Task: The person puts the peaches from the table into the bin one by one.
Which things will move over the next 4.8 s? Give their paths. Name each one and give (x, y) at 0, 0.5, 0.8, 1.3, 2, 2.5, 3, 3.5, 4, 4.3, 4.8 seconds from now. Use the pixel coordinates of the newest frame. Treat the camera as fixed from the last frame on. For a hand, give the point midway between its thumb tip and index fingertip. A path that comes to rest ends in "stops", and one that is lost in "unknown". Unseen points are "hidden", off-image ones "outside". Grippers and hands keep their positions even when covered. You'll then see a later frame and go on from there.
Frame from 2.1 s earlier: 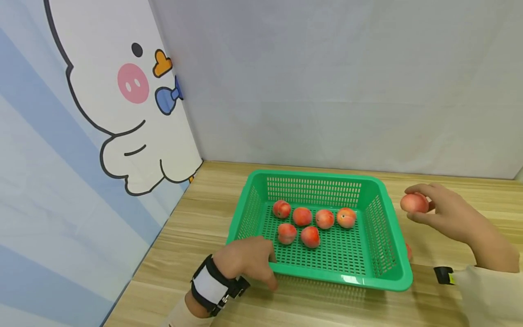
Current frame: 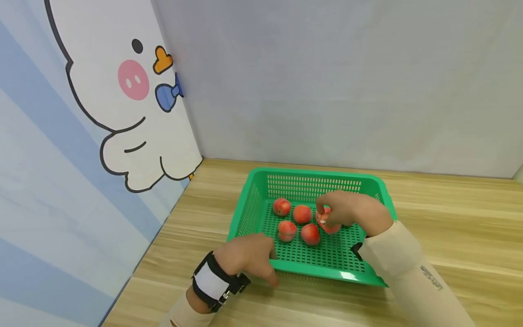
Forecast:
pink-red peach: (329, 223) (333, 232) (333, 234) (330, 236) stops
pink-red peach: (408, 248) (408, 248) (408, 248) (408, 248) (408, 248) (408, 242) (408, 236) (424, 207) (386, 210) (366, 203) (347, 212)
right hand: (318, 218) (327, 220) (325, 225) (348, 198) (393, 224) unknown

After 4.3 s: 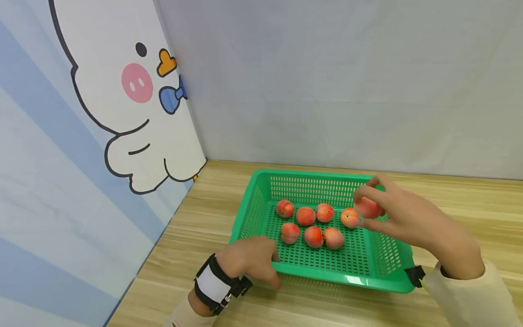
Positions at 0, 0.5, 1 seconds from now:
pink-red peach: (369, 206) (350, 214) hidden

